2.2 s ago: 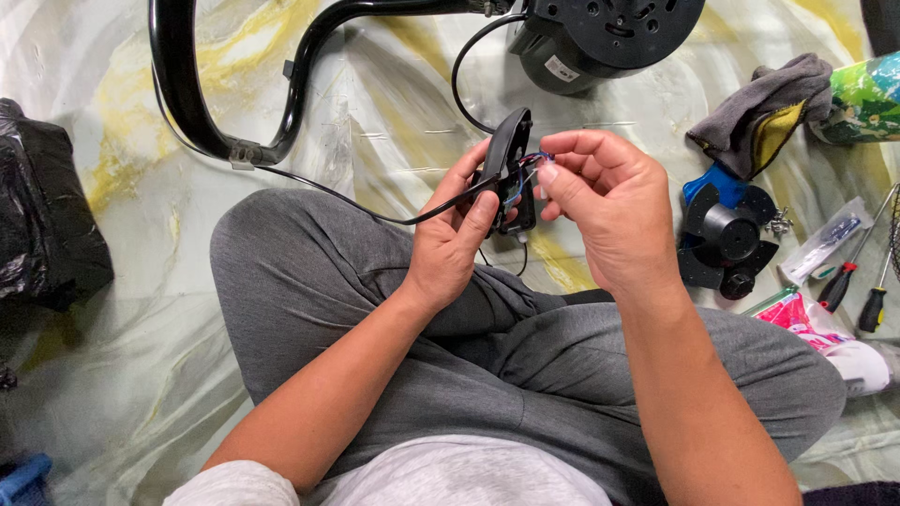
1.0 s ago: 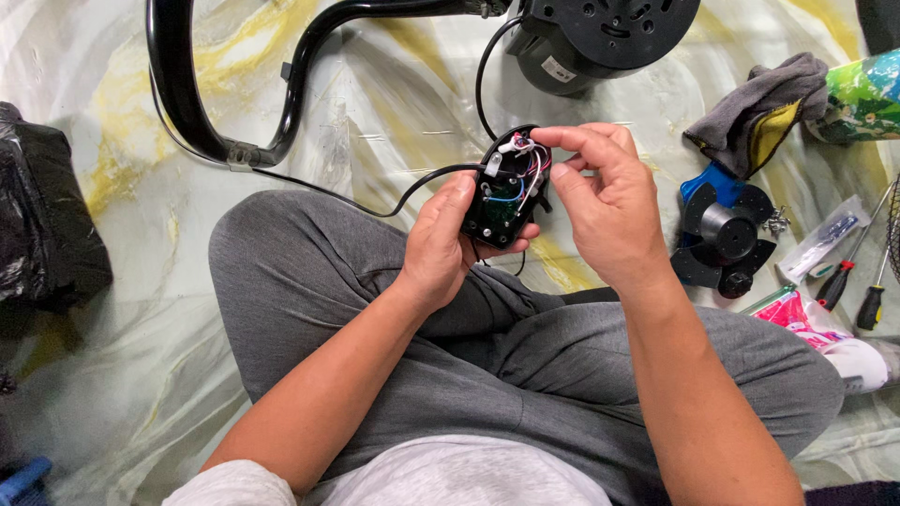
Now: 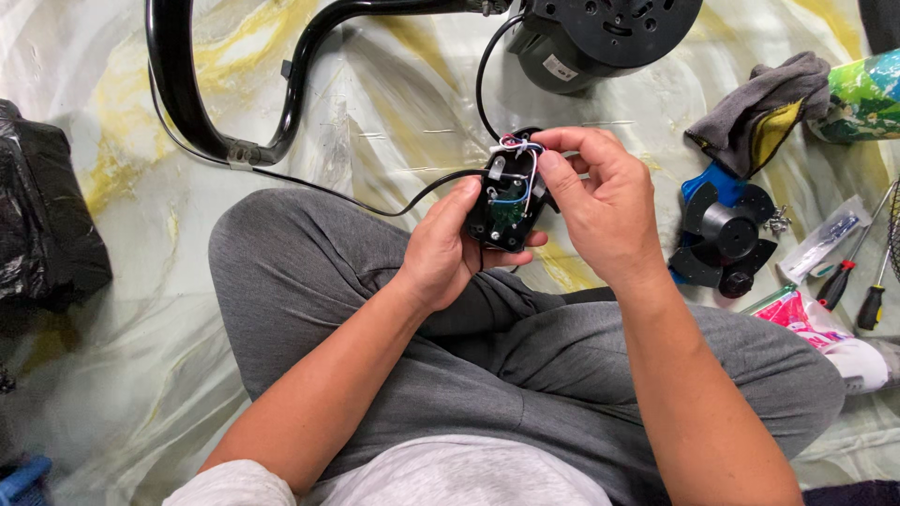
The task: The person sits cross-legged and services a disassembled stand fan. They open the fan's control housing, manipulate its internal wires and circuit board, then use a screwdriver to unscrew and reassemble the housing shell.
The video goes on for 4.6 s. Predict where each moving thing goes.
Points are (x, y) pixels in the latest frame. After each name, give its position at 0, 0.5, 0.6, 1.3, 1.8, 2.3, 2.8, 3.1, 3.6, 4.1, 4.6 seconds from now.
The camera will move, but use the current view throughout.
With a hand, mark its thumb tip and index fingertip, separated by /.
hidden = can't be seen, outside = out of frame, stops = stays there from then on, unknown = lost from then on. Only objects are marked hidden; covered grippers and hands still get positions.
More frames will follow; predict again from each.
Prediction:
black fan control housing with wires: (510, 190) (515, 194) (514, 194) (511, 181) (505, 179) (502, 177) (474, 146) (470, 147) (479, 139) stops
large red and black screwdriver: hidden hidden hidden hidden hidden hidden (611, 171) (616, 170) (644, 155) (601, 208) (600, 198)
left hand: (469, 179)/(516, 179) (485, 186)/(524, 185) (483, 188)/(522, 183) (472, 181)/(513, 168) (465, 179)/(506, 165) (461, 175)/(506, 168) (432, 152)/(491, 143) (431, 152)/(489, 143) (443, 152)/(485, 130) (446, 153)/(483, 124) (468, 170)/(464, 116)
right hand: (543, 160)/(535, 144) (550, 158)/(549, 145) (551, 158)/(544, 147) (555, 142)/(553, 135) (542, 154)/(541, 143) (551, 146)/(543, 138) (610, 200)/(638, 166) (625, 197)/(634, 175) (675, 212)/(681, 166) (642, 229)/(646, 196) (631, 217)/(656, 178)

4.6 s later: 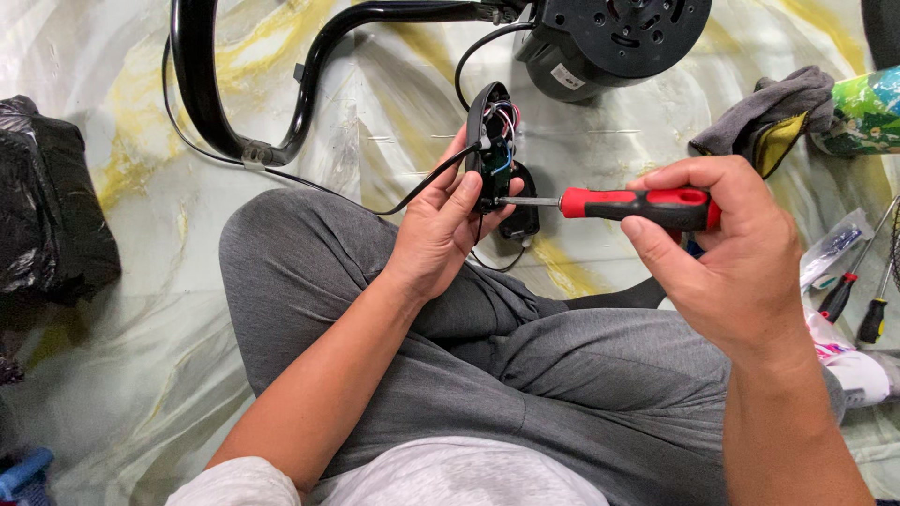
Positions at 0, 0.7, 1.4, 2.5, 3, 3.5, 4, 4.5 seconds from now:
black fan control housing with wires: (491, 146) (488, 143) (488, 144) (489, 145) (478, 156) stops
large red and black screwdriver: (605, 205) (601, 205) (600, 209) (596, 211) (628, 215) (600, 214) (598, 207) (586, 201)
left hand: (474, 175)/(471, 122) (464, 167)/(477, 127) (462, 169)/(474, 127) (458, 167)/(486, 136) (437, 164)/(493, 157) (485, 186)/(488, 164) (465, 174)/(486, 169) (457, 174)/(493, 175)
right hand: (635, 224)/(660, 186) (640, 230)/(680, 165) (625, 206)/(655, 152) (610, 225)/(661, 172) (701, 200)/(711, 193) (659, 205)/(670, 195) (662, 200)/(670, 193) (654, 192)/(659, 184)

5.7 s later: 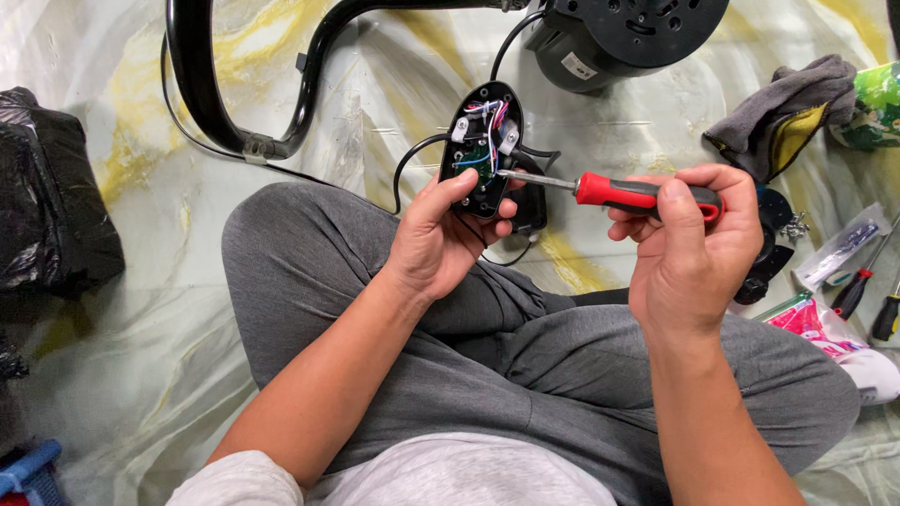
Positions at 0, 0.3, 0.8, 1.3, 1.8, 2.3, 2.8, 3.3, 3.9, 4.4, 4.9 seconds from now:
large red and black screwdriver: (607, 191) (597, 199) (602, 197) (601, 187) (609, 183) (613, 185) (606, 197) (611, 192) (629, 187) (618, 200) (612, 203)
left hand: (468, 170)/(498, 160) (466, 165)/(497, 152) (467, 166)/(496, 151) (455, 162)/(499, 164) (470, 173)/(495, 152) (477, 180)/(491, 150) (482, 173)/(494, 143) (483, 178)/(494, 143) (494, 186)/(495, 150) (477, 179)/(493, 135) (435, 155)/(493, 140)
right hand: (676, 184)/(685, 181) (659, 188)/(673, 179) (664, 186)/(678, 175) (669, 181)/(679, 176) (676, 177)/(690, 173) (677, 180)/(691, 177) (671, 190)/(687, 179) (674, 186)/(688, 184) (695, 182)/(709, 178) (682, 192)/(698, 187) (676, 198)/(692, 192)

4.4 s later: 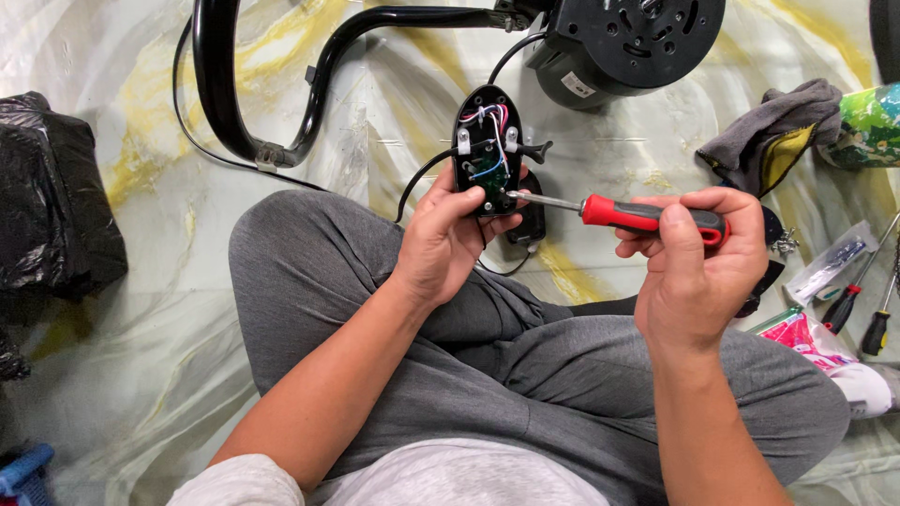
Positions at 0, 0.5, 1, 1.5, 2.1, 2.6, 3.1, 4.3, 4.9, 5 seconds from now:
black fan control housing with wires: (487, 149) (482, 153) (489, 160) (481, 157) (471, 152) (494, 158) (502, 172) (520, 204) (526, 209) (530, 214)
large red and black screwdriver: (615, 214) (608, 216) (623, 202) (633, 198) (648, 183) (633, 197) (645, 216) stops
left hand: (478, 190)/(494, 148) (438, 166)/(494, 153) (443, 168)/(493, 163) (435, 163)/(497, 155) (427, 158)/(485, 151) (452, 160)/(507, 152) (460, 174)/(500, 165) (480, 207)/(529, 199) (493, 224)/(524, 179) (498, 231)/(527, 183)
right hand: (676, 207)/(692, 202) (670, 212)/(685, 207) (689, 204)/(704, 198) (711, 199)/(711, 195) (667, 186)/(680, 186) (619, 213)/(649, 200) (512, 242)/(524, 213) (559, 198)/(555, 178) (547, 206)/(566, 161) (535, 209)/(560, 166)

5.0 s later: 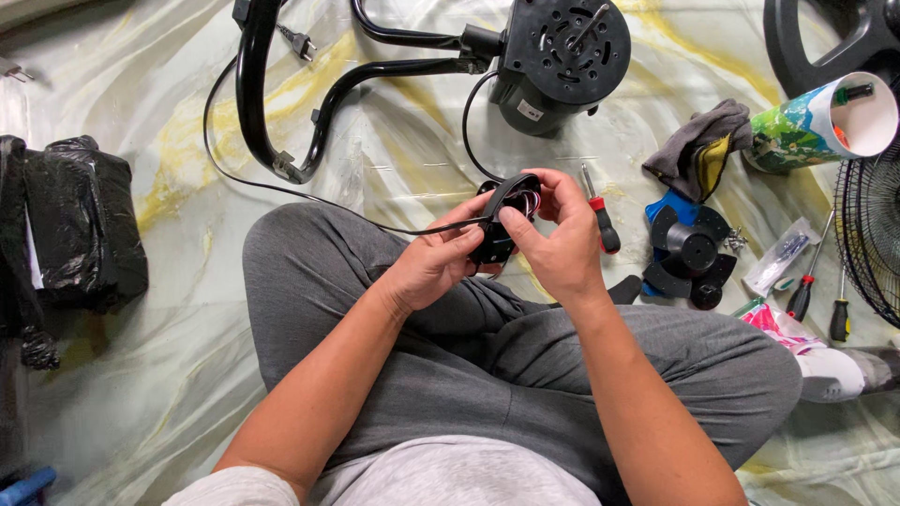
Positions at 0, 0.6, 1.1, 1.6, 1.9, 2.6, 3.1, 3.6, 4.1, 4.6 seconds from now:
black fan control housing with wires: (503, 216) (480, 187) (500, 207) (502, 211) (505, 215) (475, 182) (471, 191) (472, 167) (480, 171) (496, 187)
left hand: (476, 230)/(500, 193) (441, 188)/(494, 189) (468, 214)/(497, 185) (472, 218)/(501, 192) (476, 218)/(509, 198) (440, 193)/(474, 180) (466, 214)/(472, 160) (433, 182)/(472, 166) (440, 183)/(479, 170) (496, 230)/(473, 177)
right hand: (508, 212)/(525, 175) (531, 207)/(534, 179) (529, 186)/(537, 181) (523, 186)/(539, 179) (514, 188)/(528, 173) (484, 237)/(483, 213) (479, 243)/(491, 217) (581, 199)/(595, 205) (546, 222)/(552, 220) (494, 234)/(511, 196)

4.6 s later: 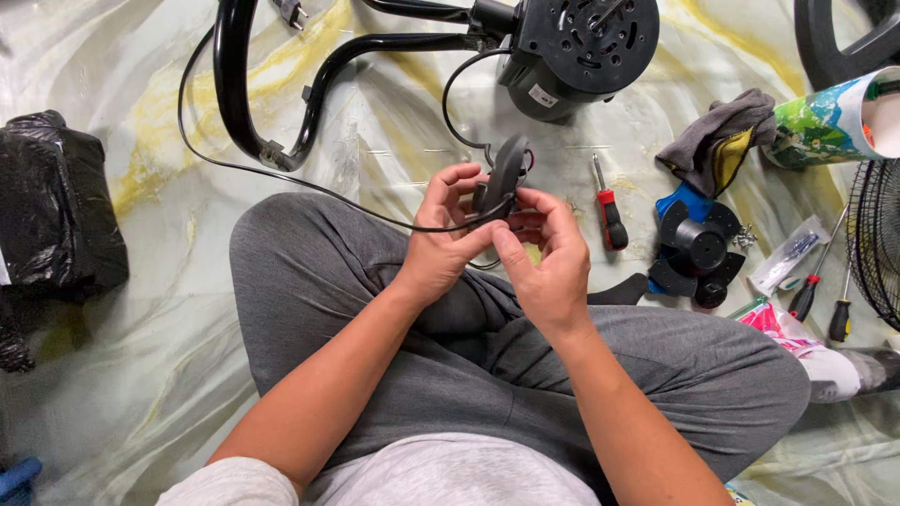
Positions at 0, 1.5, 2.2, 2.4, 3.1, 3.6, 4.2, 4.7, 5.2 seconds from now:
black fan control housing with wires: (502, 180) (473, 150) (469, 145) (473, 145) (464, 146) (466, 147) (498, 156) (521, 183) (492, 155)
left hand: (501, 226)/(478, 167) (433, 171)/(487, 155) (437, 170)/(472, 145) (435, 173)/(476, 147) (429, 171)/(468, 144) (426, 173)/(468, 146) (491, 210)/(472, 138) (513, 228)/(481, 154) (482, 187)/(464, 138)
right hand: (498, 230)/(517, 190) (479, 225)/(488, 221) (466, 264)/(471, 260) (471, 250)/(474, 247) (466, 253)/(461, 241) (472, 242)/(466, 231) (496, 228)/(493, 217) (504, 231)/(503, 207) (485, 227)/(488, 226)

